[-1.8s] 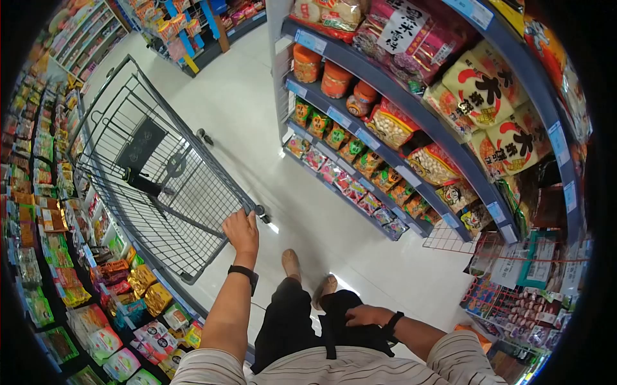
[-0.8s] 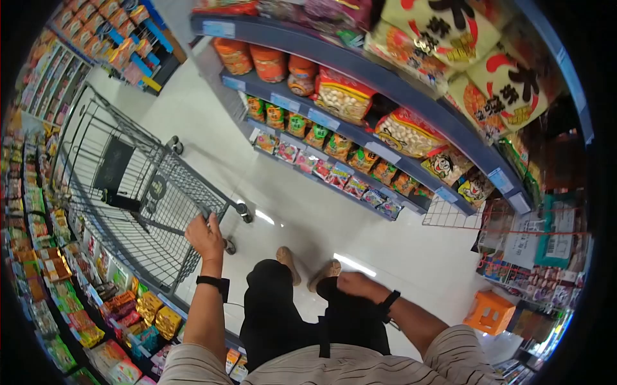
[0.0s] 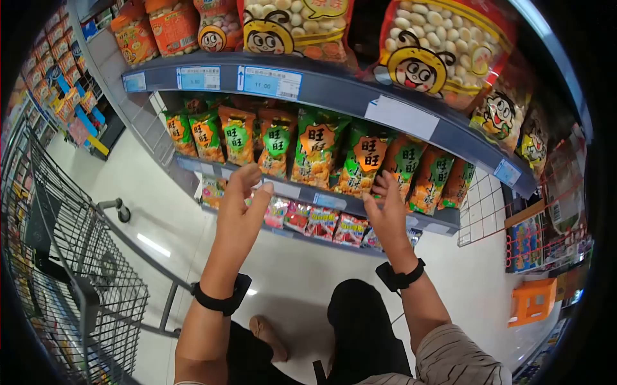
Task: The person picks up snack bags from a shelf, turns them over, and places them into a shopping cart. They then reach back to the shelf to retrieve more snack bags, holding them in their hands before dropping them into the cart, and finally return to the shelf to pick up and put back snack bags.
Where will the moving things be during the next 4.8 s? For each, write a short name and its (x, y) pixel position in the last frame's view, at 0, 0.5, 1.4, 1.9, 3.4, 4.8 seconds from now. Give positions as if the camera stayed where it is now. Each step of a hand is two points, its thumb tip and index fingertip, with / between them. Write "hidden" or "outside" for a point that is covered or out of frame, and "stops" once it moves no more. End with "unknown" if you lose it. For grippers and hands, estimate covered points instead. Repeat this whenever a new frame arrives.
green rice cracker bag: (316, 149) (313, 148) (307, 178) (284, 196) (295, 235) (265, 280)
green rice cracker bag: (363, 160) (360, 167) (354, 169) (332, 196) (329, 238) (294, 263)
left hand: (266, 185)/(254, 165) (310, 177)/(285, 152) (322, 195)/(307, 174) (288, 200)/(282, 184) (311, 224)/(295, 209) (266, 278)/(269, 251)
right hand: (367, 196)/(386, 171) (357, 192)/(375, 168) (346, 195)/(363, 172) (334, 205)/(334, 185) (345, 227)/(316, 223) (305, 264)/(284, 248)

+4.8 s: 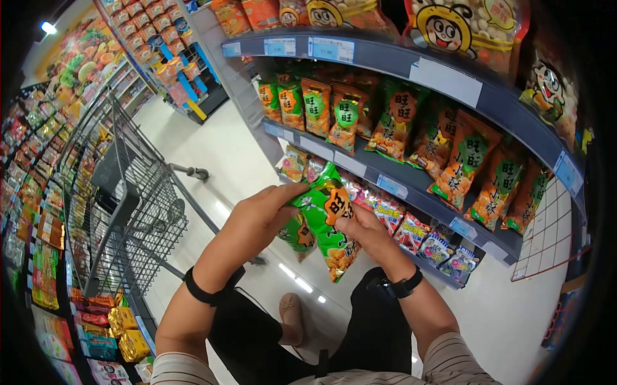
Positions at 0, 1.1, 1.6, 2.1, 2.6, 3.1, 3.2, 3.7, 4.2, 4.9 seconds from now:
green rice cracker bag: (299, 229) (77, 158) (109, 207) (159, 204) stops
green rice cracker bag: (331, 219) (82, 175) (105, 212) (150, 223) stops
bunch of mostly orange snack bags: (477, 168) (477, 168) (477, 168) (477, 168) (477, 168) (477, 168) (477, 168) (472, 168) (469, 164) (465, 157)
left hand: (294, 214)/(304, 186) (43, 185)/(43, 180) (83, 204)/(86, 197) (82, 173)/(88, 172) (126, 145)/(142, 142) (457, 159)/(429, 137) (462, 162)/(430, 139) (462, 157)/(429, 164) (459, 159)/(424, 154) (463, 132)/(443, 129)
right hand: (337, 218)/(326, 203) (321, 199)/(307, 210) (330, 207)/(318, 217) (344, 209)/(332, 217) (364, 219)/(351, 223) (501, 212)/(510, 202) (505, 207)/(518, 201) (492, 183)/(501, 175) (487, 170)/(492, 160) (482, 144)/(479, 137)

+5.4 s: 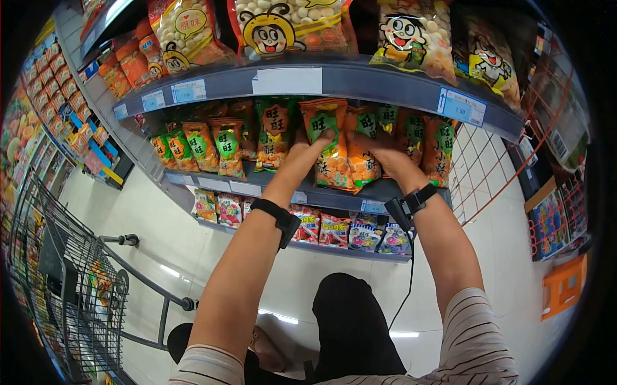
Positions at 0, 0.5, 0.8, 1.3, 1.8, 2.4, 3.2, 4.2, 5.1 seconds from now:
bunch of mostly orange snack bags: (344, 143) (332, 160) (326, 178) (328, 190) (143, 270) (59, 272) (55, 236) (82, 304) (87, 299)
left hand: (330, 131)/(316, 136) (319, 138)/(311, 132) (316, 175)/(299, 149) (315, 197)/(292, 157) (144, 332)/(106, 286) (32, 299)/(34, 276) unknown
right hand: (352, 132)/(352, 130) (346, 147)/(339, 147) (341, 175)/(337, 159) (342, 196)/(343, 175) (154, 313)/(146, 265) (61, 301)/(59, 263) (29, 283)/(43, 253) (53, 292)/(66, 295) (210, 170)/(244, 167)

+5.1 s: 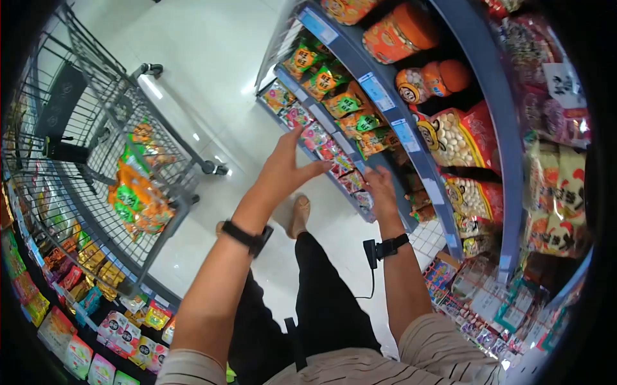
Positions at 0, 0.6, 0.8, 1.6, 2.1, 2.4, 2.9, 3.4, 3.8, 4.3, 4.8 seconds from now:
bunch of orange and green snack bags: (353, 113) (361, 117) (361, 119) (365, 122) (367, 121) (367, 121) (365, 121) (366, 128) (364, 158) (234, 188) (110, 221)
left hand: (326, 167)/(297, 125) (363, 118)/(342, 97) (361, 123)/(347, 92) (373, 120)/(365, 95) (377, 118)/(365, 83) (375, 110)/(363, 83) (375, 103)/(367, 89) (380, 114)/(369, 91) (369, 154)/(353, 133) (227, 249)/(160, 189) (84, 236)/(91, 220)
right hand: (366, 171)/(374, 167) (377, 141)/(378, 138) (374, 138)/(375, 134) (388, 130)/(390, 127) (395, 128)/(391, 125) (392, 125)/(389, 122) (392, 125)/(388, 122) (392, 132)/(387, 125) (373, 176)/(371, 166) (260, 236)/(247, 195) (93, 237)/(101, 227)

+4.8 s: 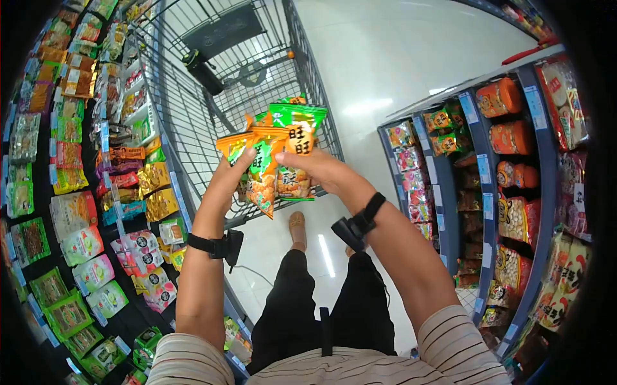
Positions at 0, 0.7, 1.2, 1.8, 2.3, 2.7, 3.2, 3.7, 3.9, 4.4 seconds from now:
bunch of mostly green snack bags: (443, 131) (443, 131) (443, 132) (449, 143) (449, 146) (451, 152) (446, 157) (445, 160) (444, 166) (427, 193)
left hand: (251, 150)/(248, 142) (398, 203)/(384, 165) (449, 148)/(439, 111) (456, 143)/(451, 109) (461, 146)/(456, 120) (462, 143)/(457, 133) (463, 146)/(448, 138) (458, 147)/(444, 140) (457, 153)/(441, 140) (439, 190)/(412, 155)
right hand: (278, 156)/(273, 153) (437, 181)/(425, 175) (468, 183)/(474, 177) (461, 162)/(464, 157) (457, 160)/(460, 153) (465, 163)/(466, 158) (460, 167)/(462, 161) (457, 169)/(459, 164) (455, 176)/(454, 168) (429, 229)/(434, 197)

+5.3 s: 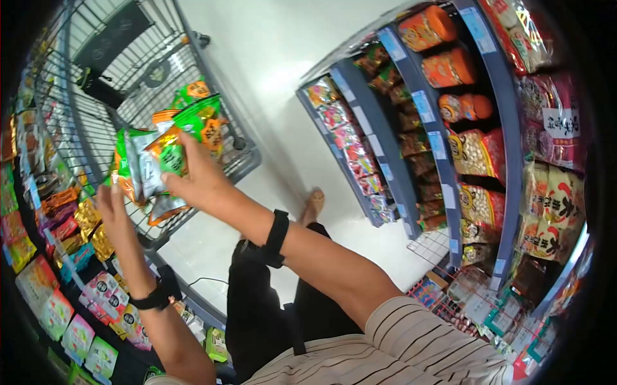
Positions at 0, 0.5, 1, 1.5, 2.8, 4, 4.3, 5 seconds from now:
bunch of mostly green snack bags: (162, 159) (186, 148) (186, 148) (186, 148) (186, 148) hidden hidden hidden
bunch of green and orange snack bags: hidden (417, 144) (412, 146) (410, 144) (400, 163) (150, 173) (163, 151) (163, 151)
left hand: (113, 189)/(104, 185) (376, 156)/(363, 130) (424, 120)/(426, 112) (421, 115)/(420, 109) (411, 132)/(406, 130) (61, 206)/(92, 180) (80, 203)/(94, 191) (344, 188)/(337, 172)
right hand: (167, 176)/(183, 136) (410, 180)/(409, 178) (426, 170)/(426, 167) (425, 159)/(422, 155) (418, 163)/(412, 159) (111, 196)/(135, 148) (137, 200)/(146, 148) (412, 197)/(409, 197)

